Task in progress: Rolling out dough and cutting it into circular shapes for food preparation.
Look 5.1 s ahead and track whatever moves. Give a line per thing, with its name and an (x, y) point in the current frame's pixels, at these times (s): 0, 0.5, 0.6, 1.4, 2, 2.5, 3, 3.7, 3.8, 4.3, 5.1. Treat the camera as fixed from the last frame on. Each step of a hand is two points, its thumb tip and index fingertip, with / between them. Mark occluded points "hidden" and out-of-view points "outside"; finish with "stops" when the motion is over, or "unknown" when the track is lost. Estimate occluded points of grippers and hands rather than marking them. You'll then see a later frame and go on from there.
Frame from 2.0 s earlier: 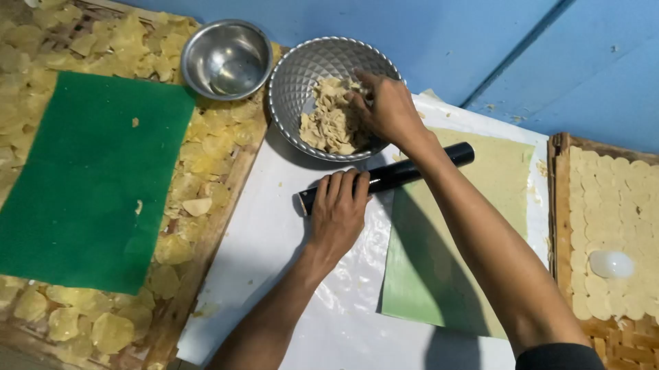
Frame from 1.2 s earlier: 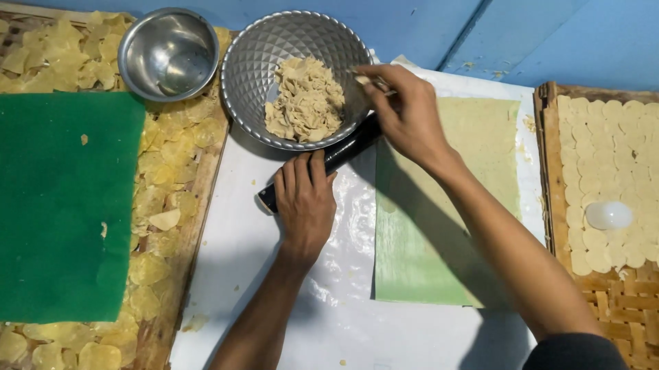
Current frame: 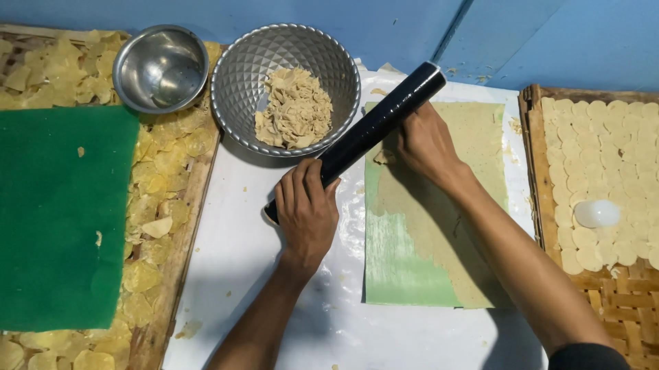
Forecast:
black rolling pin: (355, 142) (375, 143) (383, 152) (391, 190) (398, 195) (390, 222) (384, 251) (376, 274) (374, 248) (366, 213) (395, 266)
light green sheet with rolled dough: (438, 203) (448, 227) (448, 229) (443, 234) stops
left hand: (338, 176)/(319, 161) (349, 183)/(326, 160) (354, 187)/(333, 156) (377, 191)/(374, 159) (398, 162)/(387, 133) (390, 219)/(377, 175) (359, 284)/(360, 244) (352, 282)/(341, 259) (352, 262)/(337, 239) (356, 241)/(338, 216) (392, 328)/(375, 287)
right hand: (408, 130)/(403, 123) (384, 188)/(374, 175) (394, 207)/(375, 176) (404, 169)/(411, 141) (423, 155)/(446, 128) (410, 225)/(429, 186) (405, 300)/(412, 258) (409, 283)/(412, 254) (409, 248)/(411, 219) (379, 178)/(381, 154) (423, 294)/(421, 246)

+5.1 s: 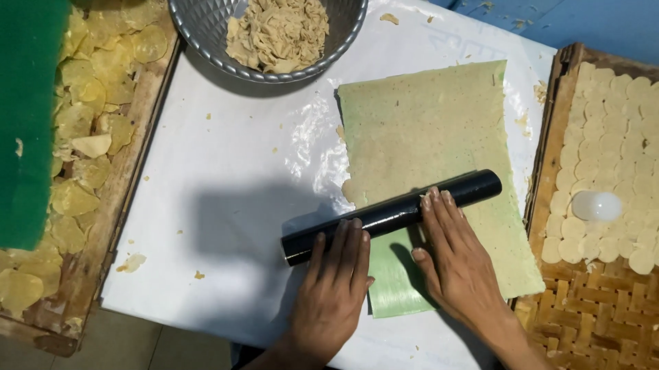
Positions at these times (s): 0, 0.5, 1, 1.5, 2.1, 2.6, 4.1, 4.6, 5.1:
black rolling pin: (391, 217) (421, 148) (400, 123) (398, 124) (396, 125) (394, 123) (404, 197) (411, 214) (408, 196)
left hand: (375, 275)/(367, 235) (351, 202)/(345, 169) (352, 172)/(360, 162) (348, 175)/(355, 171) (348, 171)/(354, 169) (346, 170)/(353, 166) (388, 266)/(361, 203) (356, 235)/(356, 205) (358, 189)/(330, 145)
right hand: (415, 249)/(425, 201) (378, 262)/(380, 234) (360, 239)/(358, 202) (354, 241)/(356, 199) (375, 239)/(376, 206) (373, 232)/(385, 228) (390, 205)/(397, 153) (416, 200)/(416, 166) (387, 174)/(397, 120)

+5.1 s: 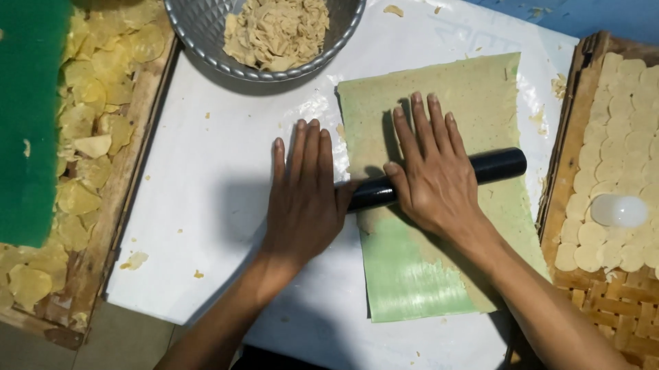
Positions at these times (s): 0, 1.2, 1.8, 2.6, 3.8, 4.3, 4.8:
black rolling pin: (408, 186) (422, 233) (312, 35) (291, 16) (295, 35) (292, 48) (320, 51)
light green sheet with rolled dough: (441, 189) (441, 189) (441, 189) (456, 199) (459, 220) (463, 214) (463, 214)
left hand: (356, 178)/(327, 133) (360, 239)/(370, 210) (284, 150)/(249, 104) (280, 138)/(244, 97) (282, 140)/(248, 103) (280, 139)/(247, 100) (295, 146)/(264, 105)
right hand: (386, 163)/(397, 107) (379, 343)/(392, 297) (349, 128)/(341, 116) (373, 109)/(379, 110) (380, 163)/(387, 148) (386, 166)/(388, 163) (389, 214)/(393, 213)

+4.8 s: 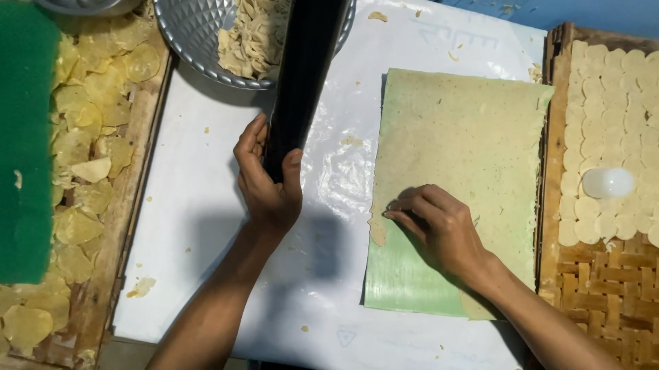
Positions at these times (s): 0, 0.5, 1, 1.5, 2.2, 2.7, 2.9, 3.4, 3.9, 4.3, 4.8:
black rolling pin: (305, 64) (347, 69) (338, 63) (365, 71) (413, 154) (397, 153) (399, 158) (406, 184) (404, 156) (389, 168) (399, 170)
left hand: (292, 154)/(257, 120) (312, 162)/(278, 125) (307, 160)/(274, 126) (320, 171)/(290, 135) (357, 192)/(347, 158) (357, 139)/(347, 109) (363, 142)/(338, 102) (380, 205)/(357, 154) (341, 125)/(350, 124) (361, 130)/(345, 136) (373, 177)/(355, 162)
right hand: (388, 211)/(391, 210) (383, 209)/(378, 196) (360, 168)/(353, 160) (389, 207)/(389, 204) (388, 301)/(380, 275) (407, 118)/(412, 88) (402, 122)/(410, 76) (417, 196)/(428, 143) (299, 45)/(289, 23) (305, 13)/(305, 6) (273, 2)/outside

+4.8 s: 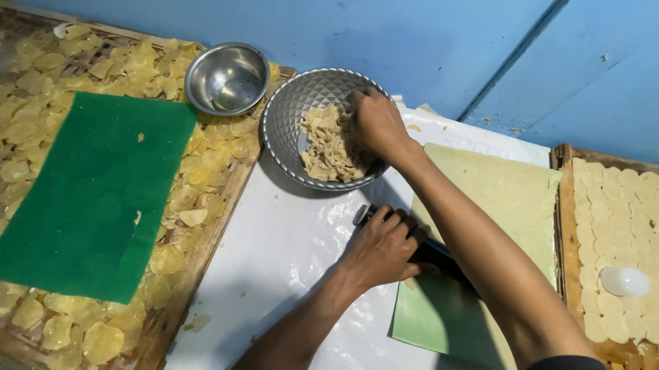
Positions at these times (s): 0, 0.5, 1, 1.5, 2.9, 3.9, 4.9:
black rolling pin: (445, 259) (445, 261) (465, 235) (438, 214) (448, 275) (443, 236) (446, 279)
small piece of dough: hidden hidden (358, 140) (461, 276) hidden (434, 278) hidden
left hand: (420, 262)/(404, 246) (410, 270)/(414, 248) (421, 254)/(410, 227) (424, 235)/(394, 207) (434, 288)/(429, 249) (428, 193)/(419, 156) (435, 268)/(418, 225)
right hand: (351, 122)/(355, 107) (341, 121)/(342, 120) (353, 145)/(352, 131) (467, 283)/(464, 268) (463, 278)/(477, 241) (474, 192)/(492, 168) (478, 274)/(500, 237)

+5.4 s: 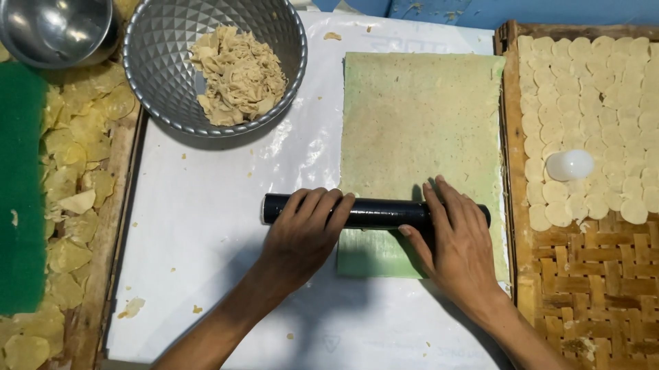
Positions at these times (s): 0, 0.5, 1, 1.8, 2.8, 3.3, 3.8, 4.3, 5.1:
black rolling pin: (376, 213) (377, 224) (378, 244) (383, 189) (390, 197) (387, 152) (392, 205) (390, 146) (393, 195)
left hand: (332, 206)/(348, 195) (326, 229)/(352, 207) (327, 257)/(355, 234) (370, 187)/(349, 139) (371, 206)/(363, 162) (372, 103)/(351, 61) (366, 223)/(363, 174) (365, 160)/(356, 138) (362, 230)/(349, 185)
right hand: (405, 228)/(426, 184) (407, 237)/(421, 203) (400, 281)/(426, 227) (413, 169)/(426, 138) (419, 198)/(424, 159) (424, 96)/(440, 67) (418, 212)/(431, 168) (405, 88)/(426, 53) (420, 209)/(441, 164)

